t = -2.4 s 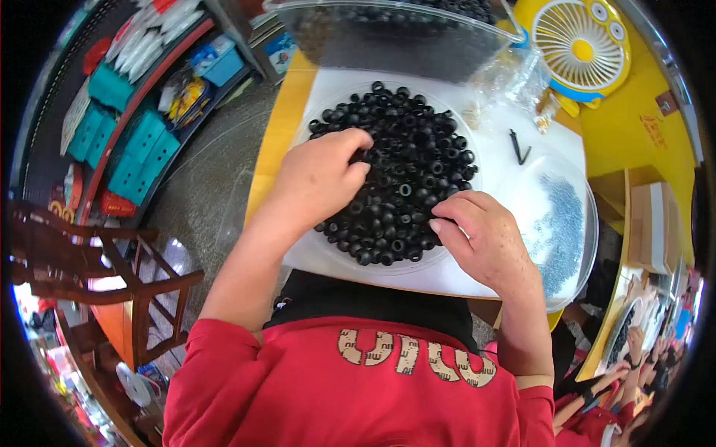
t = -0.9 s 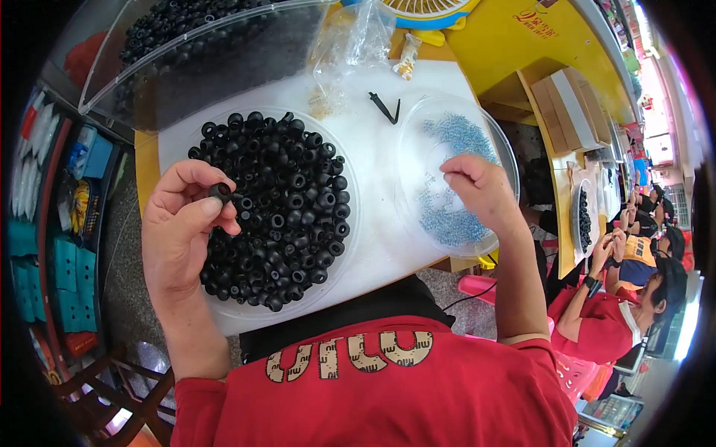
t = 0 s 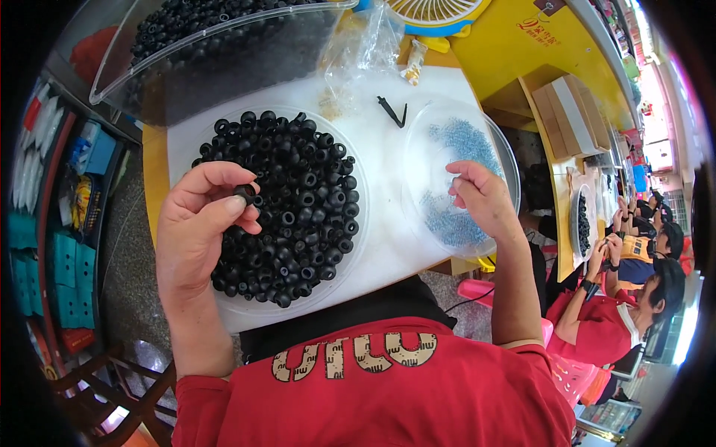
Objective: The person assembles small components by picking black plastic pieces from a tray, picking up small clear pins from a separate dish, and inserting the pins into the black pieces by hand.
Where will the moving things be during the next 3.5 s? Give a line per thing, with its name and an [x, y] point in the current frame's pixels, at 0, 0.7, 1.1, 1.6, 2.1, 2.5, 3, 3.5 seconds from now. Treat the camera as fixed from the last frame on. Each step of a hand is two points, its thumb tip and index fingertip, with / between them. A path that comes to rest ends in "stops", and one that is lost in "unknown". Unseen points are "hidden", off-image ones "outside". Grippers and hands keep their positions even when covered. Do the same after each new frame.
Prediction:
round black plastic bead: [244, 194] [248, 198] [248, 199] [249, 200] [254, 205] [254, 203] [264, 202] [264, 199]
left hand: [239, 196]/[246, 171] [242, 199]/[249, 177] [243, 200]/[251, 177] [246, 201]/[253, 178] [250, 205]/[255, 183] [252, 205]/[256, 182] [264, 201]/[264, 170] [263, 199]/[261, 164]
right hand: [464, 181]/[453, 170] [451, 174]/[447, 165] [438, 172]/[436, 166] [459, 164]/[455, 162] [447, 172]/[443, 160] [433, 185]/[426, 177] [339, 184]/[335, 170] [279, 200]/[270, 185]

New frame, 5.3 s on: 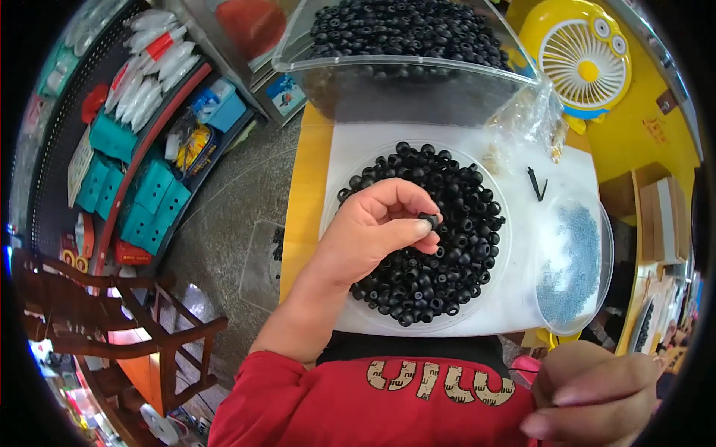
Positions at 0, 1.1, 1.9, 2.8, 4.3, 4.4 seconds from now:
round black plastic bead: [428, 221] [413, 212] [413, 194] [412, 191] [441, 223] [441, 224]
left hand: [436, 219]/[443, 205] [440, 209]/[447, 195] [411, 196]/[414, 181] [412, 190]/[414, 178] [441, 224]/[443, 195] [440, 225]/[444, 195]
right hand: outside outside [514, 240]/[507, 226] [465, 222]/[458, 212] stops

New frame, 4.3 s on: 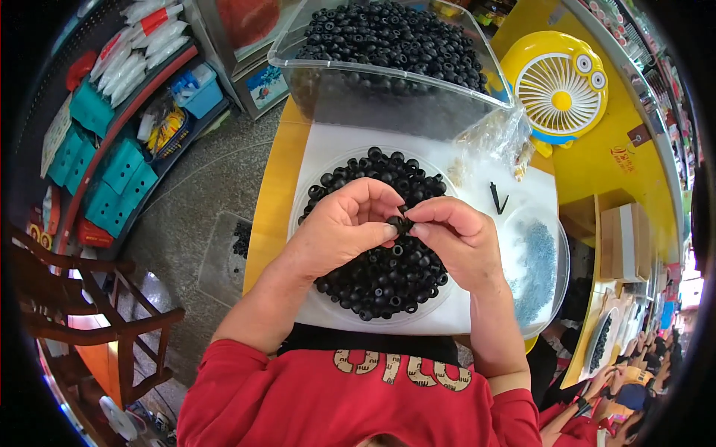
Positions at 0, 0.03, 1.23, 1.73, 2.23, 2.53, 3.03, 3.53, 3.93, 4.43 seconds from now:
round black plastic bead: [398, 226] [398, 226] [395, 224] [395, 226] [391, 211] [393, 219] [401, 225] [398, 213] hidden hidden
left hand: [399, 226]/[402, 200] [398, 227]/[402, 201] [397, 225]/[399, 195] [393, 225]/[398, 195] [388, 212]/[386, 178] [398, 217]/[387, 181] [398, 227]/[399, 223] [397, 222]/[396, 214] [366, 11]/outside [436, 178]/[429, 169]
right hand: [422, 226]/[419, 215] [421, 226]/[417, 216] [420, 220]/[409, 194] [412, 219]/[406, 199] [400, 229]/[418, 183] [397, 231]/[416, 216] [403, 235]/[424, 230] [415, 234]/[438, 217] [526, 257]/[521, 255] [510, 268]/[506, 265]

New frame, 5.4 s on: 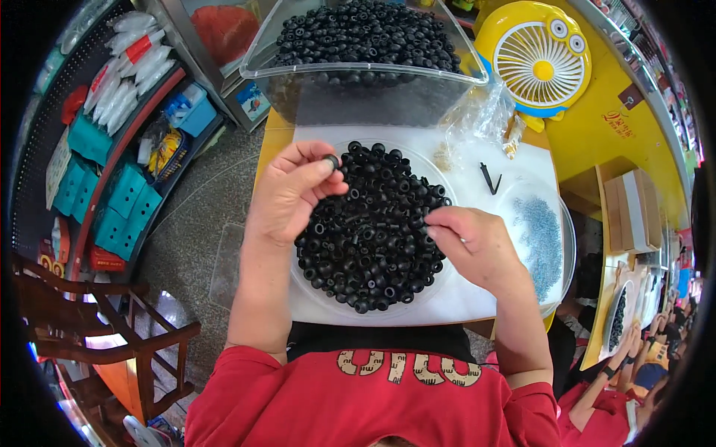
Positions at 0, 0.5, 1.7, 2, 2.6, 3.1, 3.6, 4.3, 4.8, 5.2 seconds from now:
round black plastic bead: [332, 162] [335, 167] [329, 176] [346, 186] [361, 202] [357, 203] [360, 207] stops
left hand: [325, 157]/[332, 143] [327, 164]/[333, 150] [331, 176]/[333, 160] [344, 187]/[350, 170] [360, 204]/[365, 188] [355, 201]/[362, 186] [357, 206]/[363, 191] stops
right hand: [439, 227]/[437, 219] [402, 198]/[401, 192] [518, 221]/[519, 213] [535, 222]/[532, 216] [524, 227]/[518, 221] [539, 234]/[537, 226] [536, 230]/[533, 221] [521, 248]/[520, 239] [526, 237]/[520, 226] [513, 255]/[510, 246]

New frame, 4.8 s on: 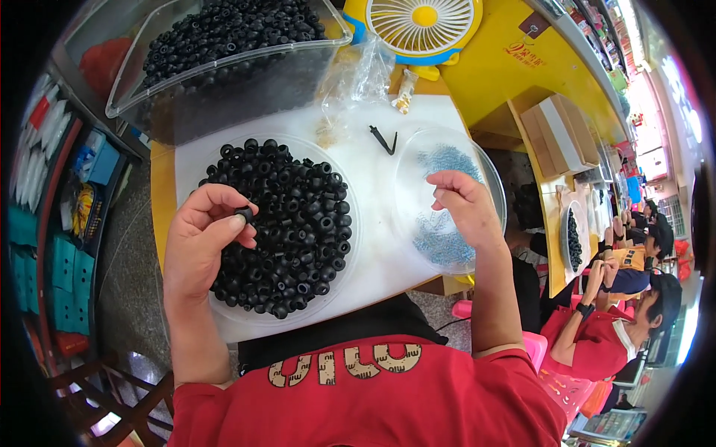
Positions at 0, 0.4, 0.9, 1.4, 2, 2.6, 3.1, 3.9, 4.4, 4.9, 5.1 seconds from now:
round black plastic bead: [244, 215] [245, 215] [239, 215] [257, 216] [263, 217] [266, 215] [256, 216] [237, 201] [253, 211] [260, 215] [264, 215]
left hand: [241, 217]/[244, 199] [242, 216]/[245, 198] [240, 215]/[241, 198] [257, 213]/[254, 181] [264, 215]/[261, 195] [268, 218]/[264, 191] [258, 215]/[260, 198] [238, 200]/[237, 187] [253, 210]/[253, 194] [257, 216]/[250, 182] [260, 216]/[253, 183]
right hand: [442, 191]/[433, 181] [434, 213]/[428, 205] [432, 193]/[430, 187] [273, 202]/[268, 193] [276, 200]/[275, 190] [281, 202]/[274, 194] [366, 187]/[359, 173] [329, 216]/[318, 205] [316, 221]/[306, 212] [283, 208]/[269, 194] [278, 194]/[273, 184]

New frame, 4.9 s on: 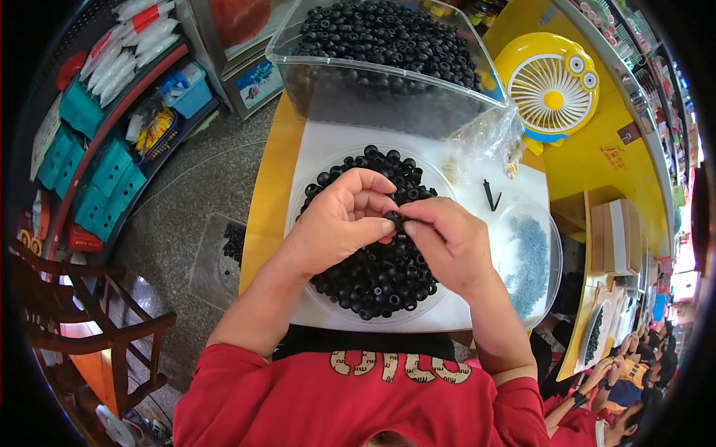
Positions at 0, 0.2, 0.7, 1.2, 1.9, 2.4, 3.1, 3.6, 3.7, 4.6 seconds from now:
round black plastic bead: [393, 220] [396, 222] [393, 214] [394, 210] [398, 213] [400, 222] [393, 6] hidden hidden hidden
left hand: [393, 220]/[393, 188] [395, 222]/[395, 189] [394, 216]/[390, 183] [393, 210]/[392, 183] [395, 211]/[390, 188] [397, 226]/[396, 222] [393, 15]/[378, 8] [421, 232]/[424, 220] [420, 234]/[424, 221] [382, 199]/[388, 181]
right hand: [416, 222]/[410, 206] [417, 209]/[416, 199] [410, 210]/[404, 195] [406, 221]/[405, 199] [398, 223]/[416, 212] [402, 234]/[422, 230] [506, 228]/[512, 220] [532, 265]/[531, 262] [522, 269]/[522, 263] [455, 236]/[458, 227]

